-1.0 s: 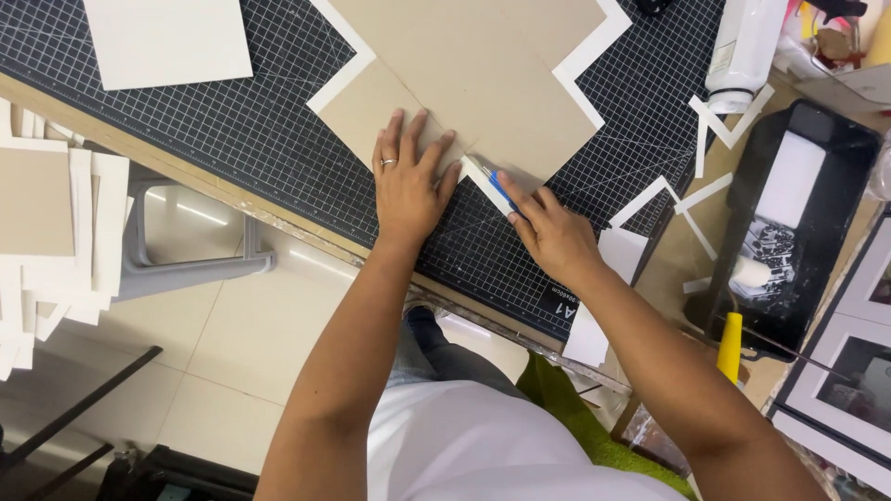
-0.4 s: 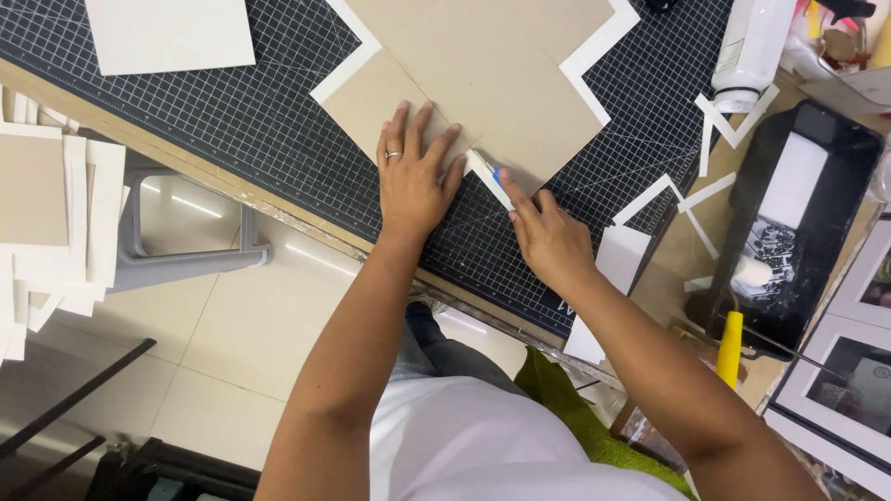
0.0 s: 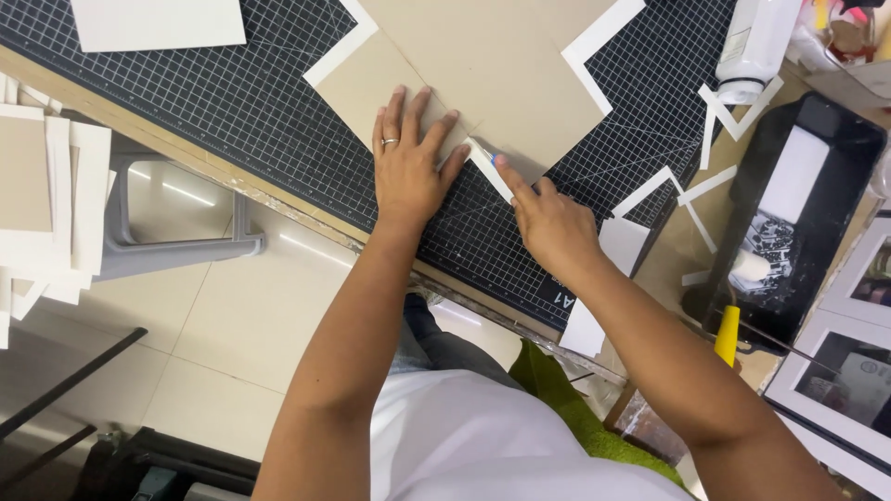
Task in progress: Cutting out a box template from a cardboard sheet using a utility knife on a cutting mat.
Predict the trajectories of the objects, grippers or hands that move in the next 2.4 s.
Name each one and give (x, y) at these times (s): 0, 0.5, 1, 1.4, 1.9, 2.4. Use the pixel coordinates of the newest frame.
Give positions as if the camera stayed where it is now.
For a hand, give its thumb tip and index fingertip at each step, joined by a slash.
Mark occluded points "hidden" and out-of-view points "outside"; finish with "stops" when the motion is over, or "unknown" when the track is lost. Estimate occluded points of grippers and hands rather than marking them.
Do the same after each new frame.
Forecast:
blue utility knife: (496, 161) (502, 169) (513, 180) (526, 199) (543, 219) (567, 241)
left hand: (470, 147)/(454, 114) (470, 148)/(454, 116) (469, 148)/(454, 116) (471, 148)/(454, 117) (471, 146)/(455, 116) (457, 133)/(451, 114)
right hand: (514, 204)/(501, 157) (522, 212)/(509, 165) (534, 224)/(521, 180) (544, 238)/(533, 193) (558, 259)/(546, 210) (570, 270)/(562, 217)

